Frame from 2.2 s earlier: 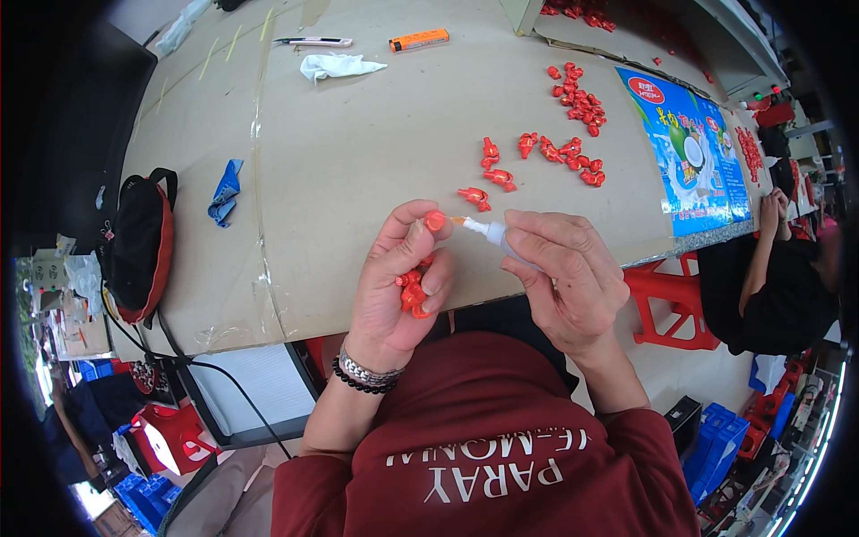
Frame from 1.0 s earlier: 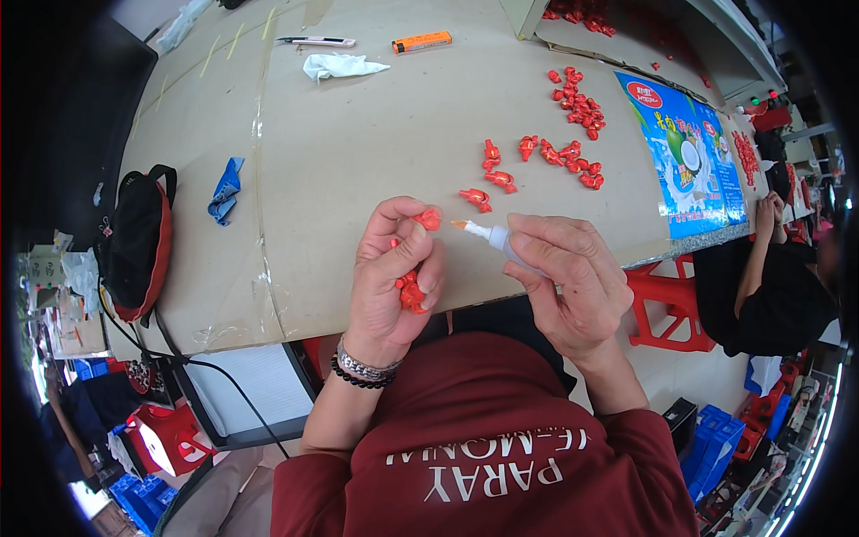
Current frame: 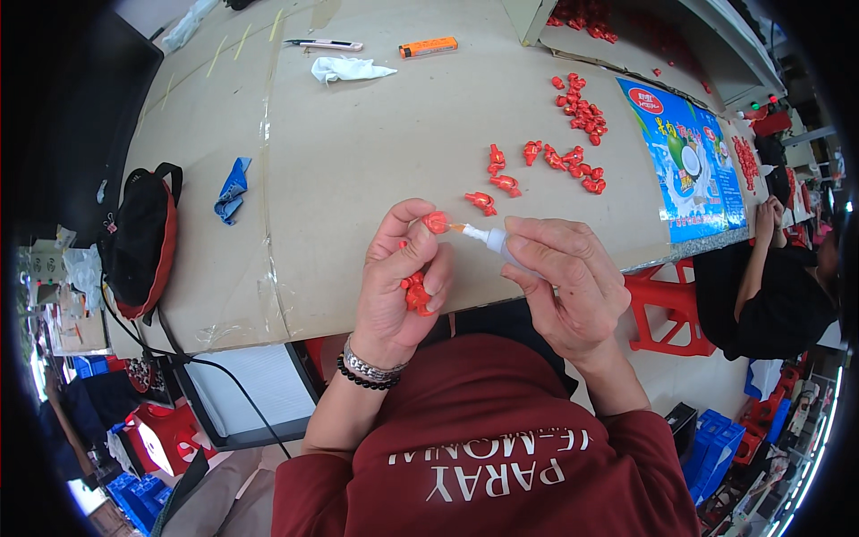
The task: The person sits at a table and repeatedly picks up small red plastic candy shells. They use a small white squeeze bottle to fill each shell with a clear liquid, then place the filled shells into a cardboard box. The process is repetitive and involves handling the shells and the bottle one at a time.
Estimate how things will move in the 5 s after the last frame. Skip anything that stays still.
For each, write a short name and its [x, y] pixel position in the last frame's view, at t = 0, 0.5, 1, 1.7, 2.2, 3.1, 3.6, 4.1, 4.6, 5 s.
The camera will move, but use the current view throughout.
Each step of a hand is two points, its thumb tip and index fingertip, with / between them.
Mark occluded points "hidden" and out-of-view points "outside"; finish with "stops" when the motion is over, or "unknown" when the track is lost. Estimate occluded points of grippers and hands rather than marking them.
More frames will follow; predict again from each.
small white squeeze bottle: [502, 243] [553, 233] [663, 160] [616, 153] [625, 204] [546, 246] [542, 247] [553, 245] stops
handful of red plastic shells: [416, 291] [413, 287] [397, 275] [422, 283] [436, 289] [437, 297] [448, 306] stops
long red plastic shell: [436, 223] [432, 220] [402, 221] [437, 228] [454, 231] [449, 242] [467, 245] [469, 245] [473, 240] [474, 239]
small round red plastic shell: hidden hidden hidden [600, 150] [572, 194] [485, 232] [481, 242] [492, 237] stops
left hand: [423, 231]/[425, 207] [411, 226]/[423, 204] [386, 223]/[405, 212] [412, 221]/[435, 219] [425, 227]/[458, 223] [419, 232]/[457, 235] [448, 235]/[466, 248] [443, 234]/[465, 245] [452, 236]/[470, 241] [453, 236]/[469, 241]
right hand: [515, 262]/[520, 240] [541, 248]/[561, 205] [632, 154]/[642, 140] [604, 153]/[607, 141] [581, 187]/[578, 179] [494, 236]/[494, 226] [492, 243]/[492, 236] [497, 241]/[501, 230] [507, 240]/[511, 226] [506, 235]/[508, 226]

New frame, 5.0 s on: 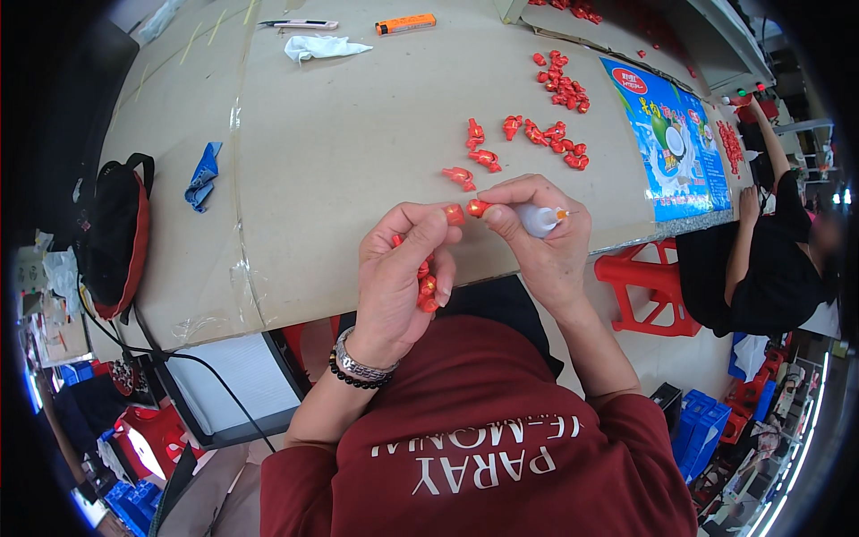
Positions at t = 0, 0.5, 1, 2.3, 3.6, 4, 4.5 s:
small white squeeze bottle: [540, 219] [531, 224] [523, 233] [549, 233] [544, 244] [533, 216] [528, 230]
handful of red plastic shells: [425, 289] [430, 289] [428, 286] [439, 283] [426, 255] [433, 278] [436, 283]
long red plastic shell: [454, 215] [458, 216] [459, 223] [467, 222] [478, 236] [473, 219] [471, 229]
small round red plastic shell: [478, 208] [471, 214] [469, 222] [488, 216] [491, 231] [485, 214] [480, 229]
left hand: [431, 212]/[448, 217] [436, 212]/[449, 226] [439, 217]/[442, 233] [459, 221]/[462, 205] [471, 235]/[475, 225] [455, 215]/[462, 208] [459, 228]/[460, 221]
right hand: [488, 209]/[489, 200] [483, 214]/[485, 213] [477, 225]/[485, 224] [489, 227]/[499, 205] [488, 240]/[494, 226] [478, 225]/[482, 205] [478, 232]/[481, 223]

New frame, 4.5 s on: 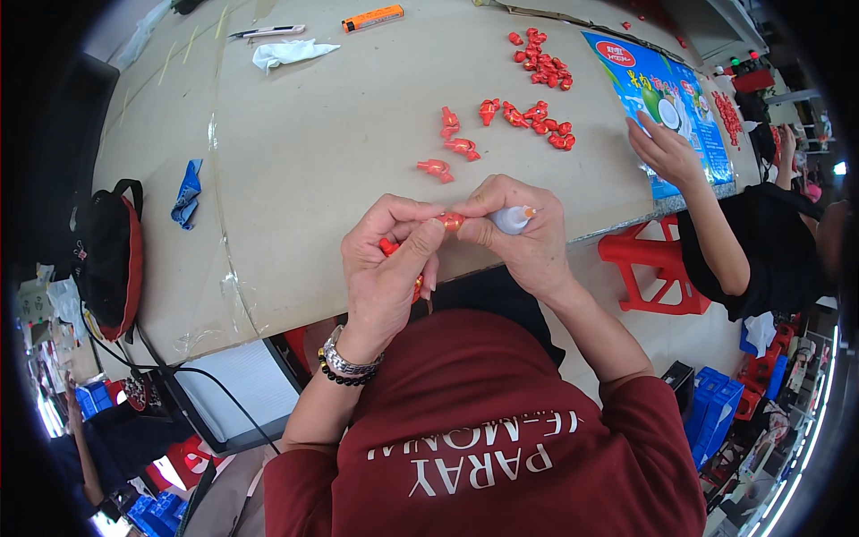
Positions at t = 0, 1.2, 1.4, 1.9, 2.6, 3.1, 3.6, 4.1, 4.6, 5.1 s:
small white squeeze bottle: [510, 219] [556, 191] [589, 207] [606, 172] [619, 125] [546, 40] [418, 43] [484, 30] [705, 108] [703, 63]
handful of red plastic shells: [416, 282] [399, 248] [395, 256] [366, 177] [381, 141] [329, 251] [333, 241] [342, 238] [330, 240] [328, 243]
long red plastic shell: [450, 223] [508, 155] [506, 153] [506, 153] [506, 153] [506, 153] [506, 153] hidden hidden hidden
small round red plastic shell: [459, 222] [517, 162] [515, 162] [515, 162] [515, 162] [515, 162] [515, 162] hidden hidden hidden
long red plastic shell: hidden [411, 196] [411, 198] [385, 159] [398, 123] [346, 221] [324, 195] [344, 191] [324, 188] [322, 192]
small cluster of red plastic shells: [541, 60] [541, 60] [541, 60] [541, 60] [541, 60] [522, 62] [404, 67] [420, 58] stops
left hand: [435, 223]/[437, 215] [385, 184]/[421, 189] [388, 188]/[424, 194] [397, 159]/[396, 160] [410, 130]/[409, 130] [352, 223]/[354, 213] [302, 188]/[332, 186] [325, 182]/[348, 177] [308, 196]/[335, 182] [303, 190]/[332, 179]
right hand: [456, 225]/[460, 216] [530, 179]/[533, 159] [560, 190]/[562, 175] [571, 157]/[578, 134] [580, 109]/[581, 82] [519, 44]/[511, 29] [403, 59]/[390, 50] [429, 44]/[414, 33] [649, 94]/[641, 66] [677, 44]/[674, 39]

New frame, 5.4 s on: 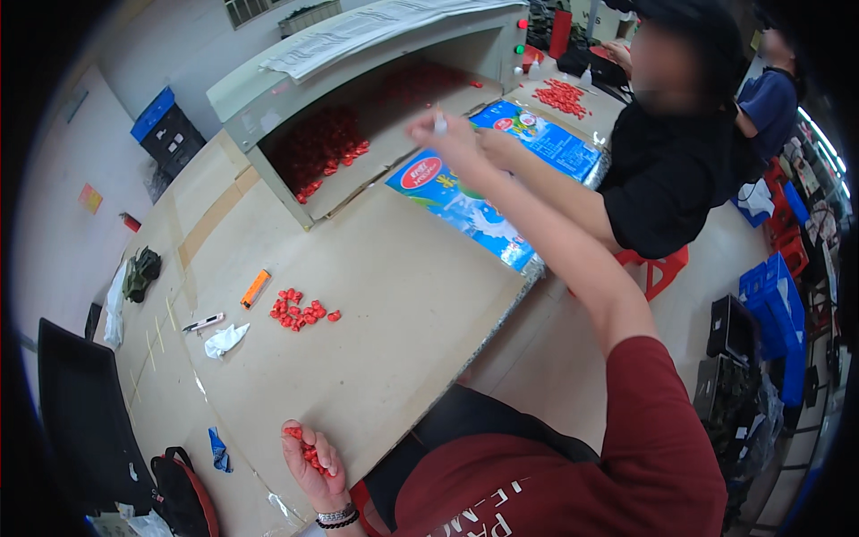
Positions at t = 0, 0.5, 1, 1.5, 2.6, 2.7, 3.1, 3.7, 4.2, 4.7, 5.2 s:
small white squeeze bottle: [440, 125] [363, 263] [375, 262] stops
long red plastic shell: [293, 432] [293, 431] [294, 430] [296, 439] hidden hidden hidden [317, 459] [319, 462] [316, 459] [313, 443]
large heap of red plastic shells: [322, 148] [322, 148] [322, 148] [322, 148] [322, 148] [322, 148] [322, 148] [322, 148] [323, 170] stops
right hand: [414, 135]/[413, 134] [355, 282]/[352, 272] [391, 226]/[378, 205] [466, 90]/[475, 82] [420, 70]/[418, 65] [427, 65]/[427, 59] [401, 71]/[400, 68] [339, 107]/[335, 98] [309, 128]/[312, 116] [292, 143]/[298, 124] [321, 171]/[330, 142]

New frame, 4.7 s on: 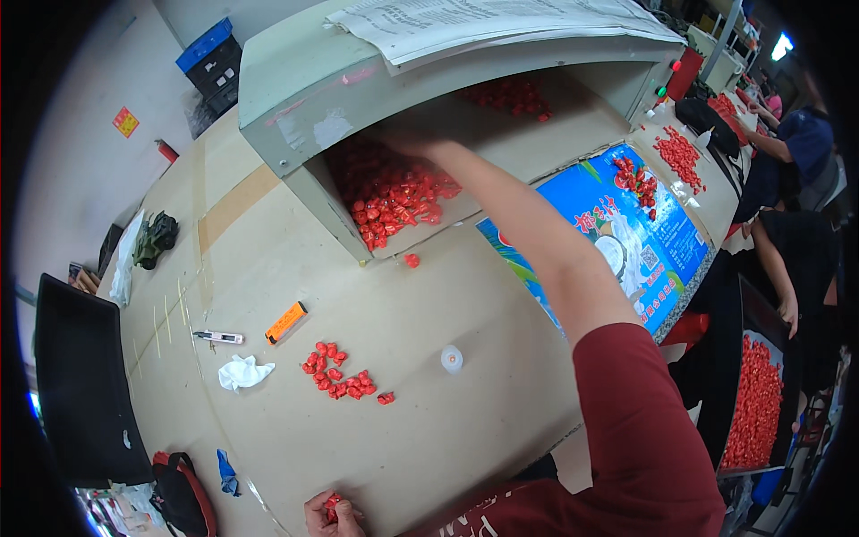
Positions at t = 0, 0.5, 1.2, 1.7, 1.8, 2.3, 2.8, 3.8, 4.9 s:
small white squeeze bottle: [452, 358] [452, 358] [452, 358] [455, 346] [456, 352] [391, 473] [373, 510] [359, 536] outside
handful of red plastic shells: hidden [334, 513] [329, 519] [353, 529] [353, 531] [357, 524] stops
long red plastic shell: [333, 505] [335, 497] [306, 491] [339, 502] [338, 501] [345, 492] stops
left hand: [339, 498]/[329, 492] [343, 495]/[332, 489] [295, 494]/[303, 481] [323, 505]/[337, 490] [324, 506]/[338, 490] [334, 497]/[340, 482] [327, 494]/[344, 482] [326, 490]/[357, 496] [329, 497]/[348, 488]
right hand: [362, 130]/[373, 102] [395, 178]/[412, 137] [487, 343]/[493, 295] [447, 347]/[458, 318] [451, 350]/[455, 324] [402, 459]/[388, 421] [395, 491]/[396, 470] [384, 516]/[379, 511] [390, 519]/[387, 515]

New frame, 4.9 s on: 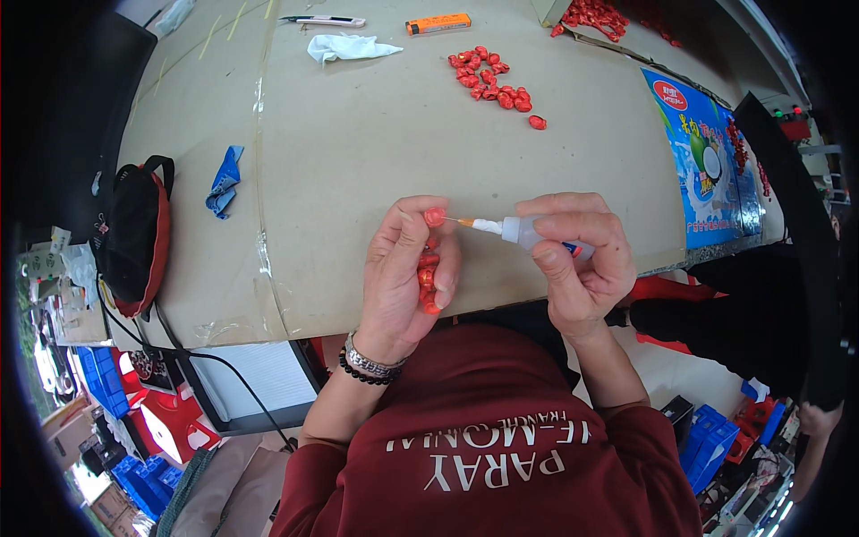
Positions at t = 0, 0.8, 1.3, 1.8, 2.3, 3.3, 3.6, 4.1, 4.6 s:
small white squeeze bottle: [532, 234] [530, 238] [530, 239] [527, 242] [520, 245] [594, 159] [582, 128] [544, 146] [579, 185]
handful of red plastic shells: [428, 277] [431, 287] [427, 292] [423, 293] [418, 293] [402, 282] [406, 285] [404, 284] [425, 287]
long red plastic shell: [435, 216] [440, 223] [438, 220] [434, 222] [428, 221] [401, 222] [403, 226] [404, 234] [440, 226]
small round red plastic shell: [537, 122] [537, 122] [537, 122] [537, 122] [537, 122] [537, 122] [537, 122] [535, 150] [532, 186]
left hand: [407, 209]/[442, 205] [414, 215]/[448, 206] [420, 222]/[438, 201] [424, 226]/[427, 206] [419, 227]/[417, 209] [383, 222]/[400, 208] [382, 225]/[407, 216] [381, 227]/[406, 228] [415, 222]/[437, 210]
right hand: [532, 242]/[542, 226] [525, 245]/[537, 229] [526, 244]/[538, 232] [523, 250]/[537, 234] [520, 253]/[533, 238] [567, 176]/[586, 139] [549, 135]/[561, 119] [546, 149]/[550, 136] [533, 191]/[530, 173]

